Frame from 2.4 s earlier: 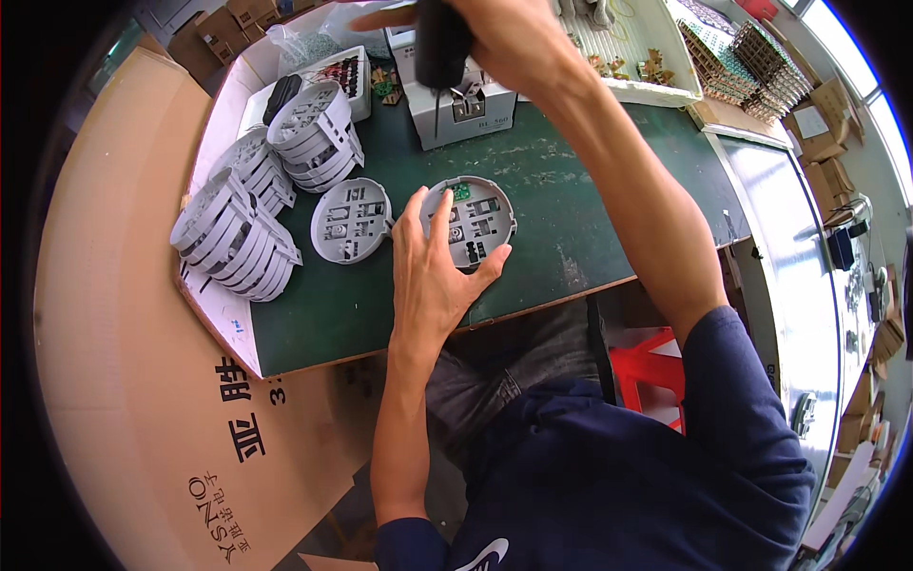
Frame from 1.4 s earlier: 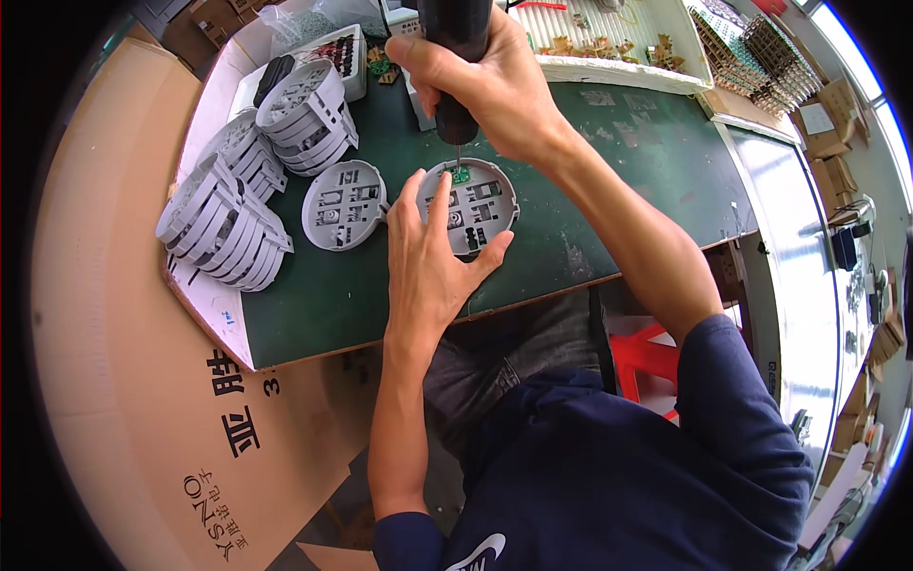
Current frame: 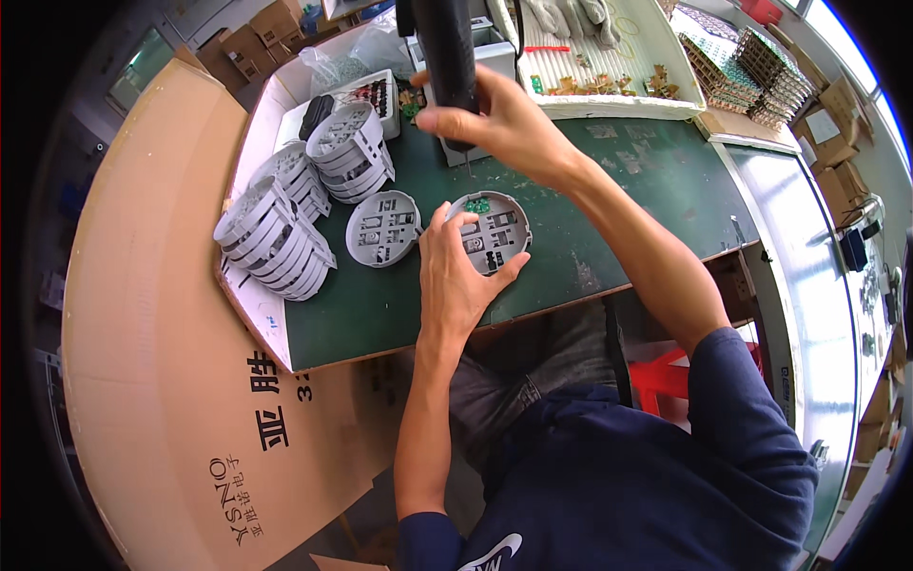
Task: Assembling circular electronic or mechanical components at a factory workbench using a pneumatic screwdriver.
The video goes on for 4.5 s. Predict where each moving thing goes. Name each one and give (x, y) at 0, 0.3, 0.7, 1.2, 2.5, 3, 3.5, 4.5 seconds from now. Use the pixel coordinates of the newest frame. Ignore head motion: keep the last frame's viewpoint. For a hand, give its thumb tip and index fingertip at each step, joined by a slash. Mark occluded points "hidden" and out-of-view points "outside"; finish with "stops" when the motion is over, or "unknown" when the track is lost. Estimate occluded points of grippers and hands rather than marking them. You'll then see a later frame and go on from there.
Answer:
black powered screwdriver: (448, 60) (384, 66) stops
round gray plastic housing: (488, 233) (492, 222) (817, 223) (784, 398) stops
round gray plastic housing: (382, 228) (382, 228) (389, 226) (394, 226) (406, 248) (456, 234) (488, 223) (472, 218)
small green and tan circuit board: hidden hidden hidden hidden hidden (600, 167) (615, 145) (508, 228)
left hand: (519, 256)/(467, 213) (526, 255)/(467, 211) (418, 247)/(383, 222) (426, 243)/(381, 208) (340, 241)/(413, 213) (488, 245)/(444, 210) (528, 236)/(477, 185) (507, 244)/(485, 202)
right hand: (418, 137)/(422, 93) (495, 219)/(495, 162) (804, 231)/(810, 210) (606, 78)/(620, 63) (620, 59)/(618, 45) (601, 178)/(596, 157) (613, 161)/(610, 135) (530, 244)/(500, 209)

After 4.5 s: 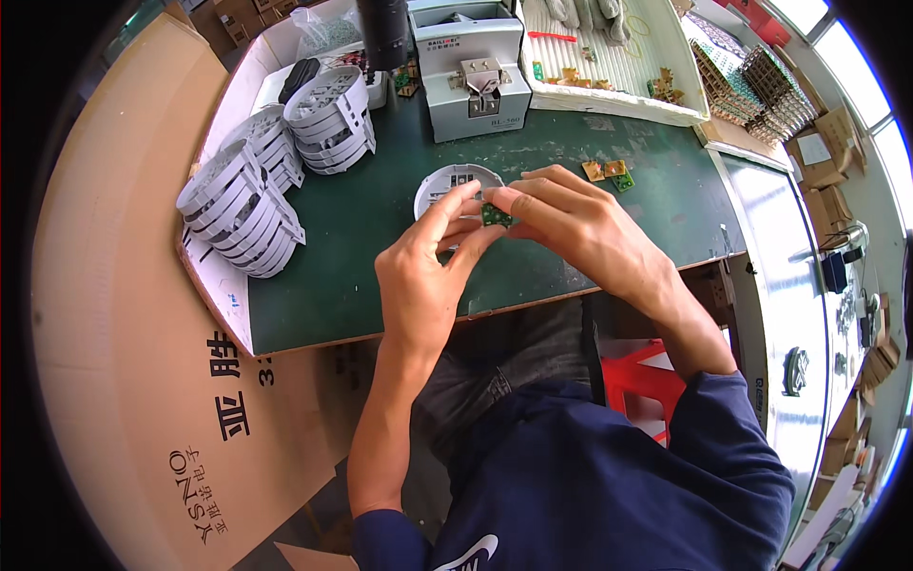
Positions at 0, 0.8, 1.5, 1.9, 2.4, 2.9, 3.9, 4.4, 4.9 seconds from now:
black powered screwdriver: (382, 31) (382, 31) (382, 31) (382, 31) (382, 31) (382, 31) (490, 26) (479, 60) (468, 72)
small green and tan circuit board: (496, 214) (527, 226) (514, 223) (470, 166) (464, 173) stops
left hand: (493, 231)/(474, 184) (497, 239)/(497, 220) (488, 239)/(480, 215) (498, 248)/(437, 173) (504, 239)/(446, 178) stops
right hand: (518, 234)/(490, 193) (521, 248)/(503, 211) (512, 241)/(497, 205) (480, 180)/(473, 150) (479, 181)/(466, 157) (480, 184)/(472, 162) outside (425, 46)/(443, 46) (418, 61)/(438, 59)

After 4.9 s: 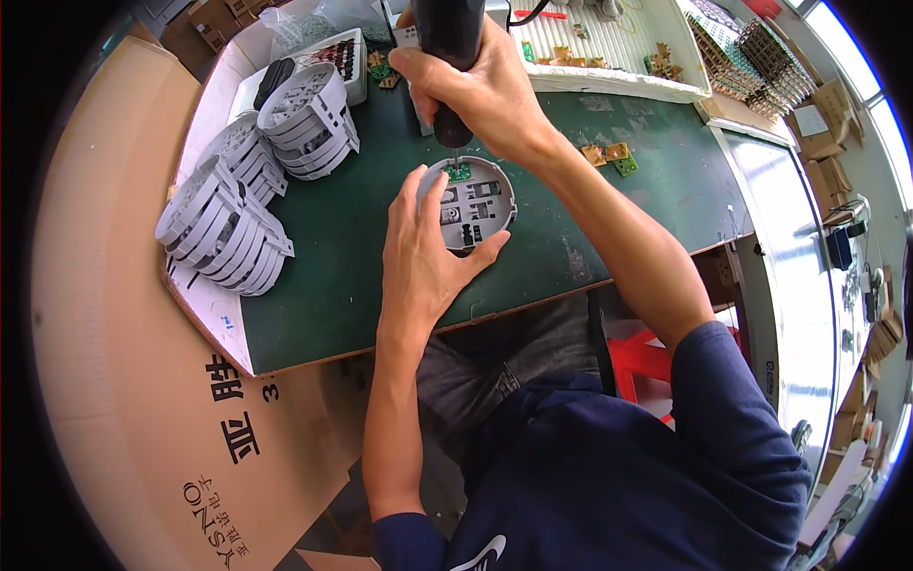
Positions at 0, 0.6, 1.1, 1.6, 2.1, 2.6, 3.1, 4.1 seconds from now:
black powered screwdriver: (452, 57) (424, 50) outside stops
round gray plastic housing: (467, 205) (466, 206) (448, 213) (806, 226) (818, 282) stops
round gray plastic housing: hidden hidden hidden (192, 197) (167, 187) (230, 344) (442, 247) (382, 235)
small green and tan circuit board: (593, 154) (593, 154) (593, 154) (593, 154) (593, 154) (593, 154) (576, 157) (539, 165)
right hand: (393, 50)/(417, 46) (370, 84)/(372, 43) (454, 186)/(461, 115) (797, 220)/(804, 199) (727, 179)/(746, 147) (754, 220)/(760, 199) (578, 166)/(564, 136) (537, 175)/(542, 153)

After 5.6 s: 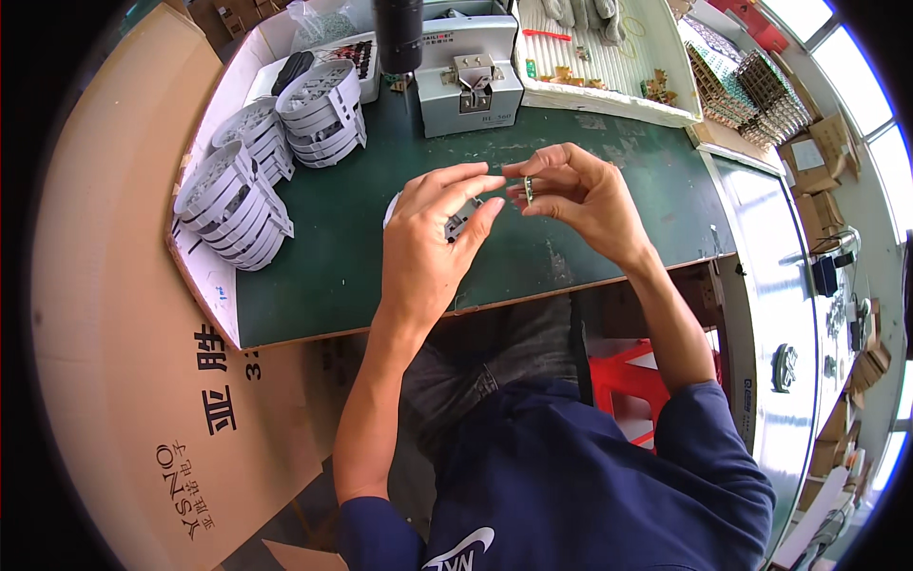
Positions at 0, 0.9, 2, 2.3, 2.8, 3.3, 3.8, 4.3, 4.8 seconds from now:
round gray plastic housing: (439, 217) (439, 217) (441, 222) (441, 224) (438, 225) (436, 227) (442, 239) (441, 244) (440, 248)
small green and tan circuit board: (528, 190) (533, 197) (415, 196) (418, 196) (424, 196) (417, 198) (433, 206) (433, 207) (438, 217)
left hand: (492, 205)/(488, 178) (494, 215)/(498, 195) (477, 260)/(393, 184) (467, 265)/(399, 184) (470, 262)/(410, 199) (468, 262)/(397, 191) (462, 284)/(403, 187) unknown
right hand: (529, 204)/(524, 172) (531, 221)/(524, 175) (433, 202)/(419, 178) (433, 203)/(421, 180) (452, 189)/(430, 166) outside (455, 210)/(423, 198) (465, 213)/(435, 214) (465, 213)/(438, 209)

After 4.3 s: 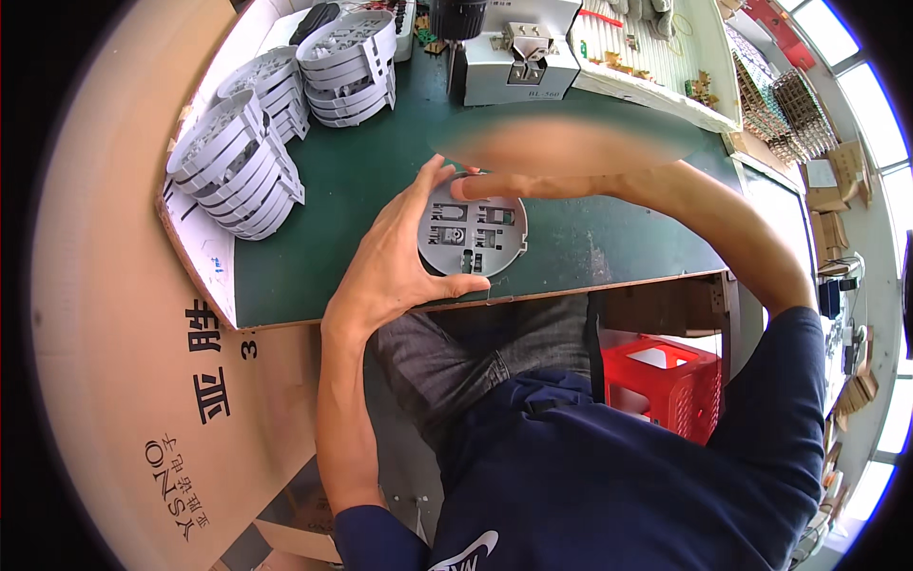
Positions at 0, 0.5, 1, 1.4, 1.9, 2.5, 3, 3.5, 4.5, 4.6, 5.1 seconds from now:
small green and tan circuit board: (468, 183) (480, 194) (495, 208) (489, 207) (497, 211) (520, 210) (524, 206) (505, 201) (476, 183) stops
right hand: (499, 192)/(467, 190) (500, 192)/(470, 185) (515, 215)/(478, 179) (501, 243)/(480, 177) (503, 240)/(483, 195) (519, 235)/(503, 191) (527, 237)/(507, 191) (511, 232)/(493, 189) (489, 196)/(483, 167) stops

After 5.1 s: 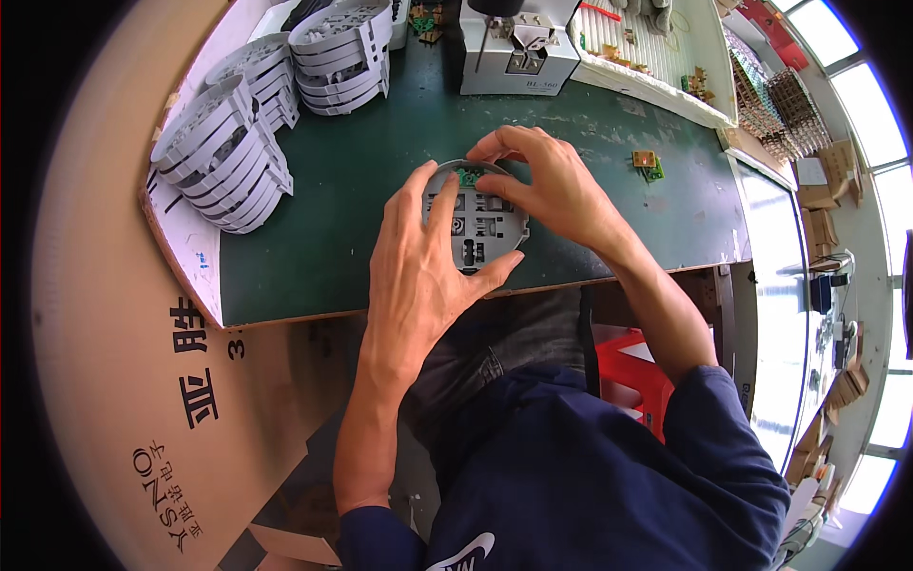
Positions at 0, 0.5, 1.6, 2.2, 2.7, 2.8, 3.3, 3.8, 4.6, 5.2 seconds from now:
black powered screwdriver: (495, 7) (495, 7) (534, 50) (503, 55) (489, 62) (492, 62) (497, 16) outside stops
round gray plastic housing: (475, 216) (468, 218) (479, 212) (481, 212) (482, 210) (483, 209) (477, 209) (788, 229) (805, 357) (805, 357)
round gray plastic housing: (340, 29) (340, 29) (340, 29) (340, 29) (340, 29) (340, 29) (340, 29) (357, 17) (231, 21) (462, 211)
small green and tan circuit board: (469, 177) (459, 180) (468, 177) (471, 176) (471, 177) (472, 177) (453, 166) hidden hidden hidden
small green and tan circuit board: (643, 158) (643, 158) (643, 158) (643, 158) (643, 158) (643, 158) (643, 158) (643, 158) (634, 160) (583, 147)
left hand: (501, 255)/(450, 178) (496, 250)/(444, 181) (504, 253)/(448, 181) (501, 251)/(452, 174) (500, 250)/(454, 175) (500, 250)/(454, 175) (504, 244)/(435, 158) (371, 43)/outside (265, 57)/outside (469, 284)/(460, 141)
right hand: (482, 184)/(479, 157) outside outside outside (447, 6)/(464, 27) (446, 10)/(462, 32) outside (768, 228)/(781, 206) (633, 175)/(631, 142) (575, 158)/(571, 128)

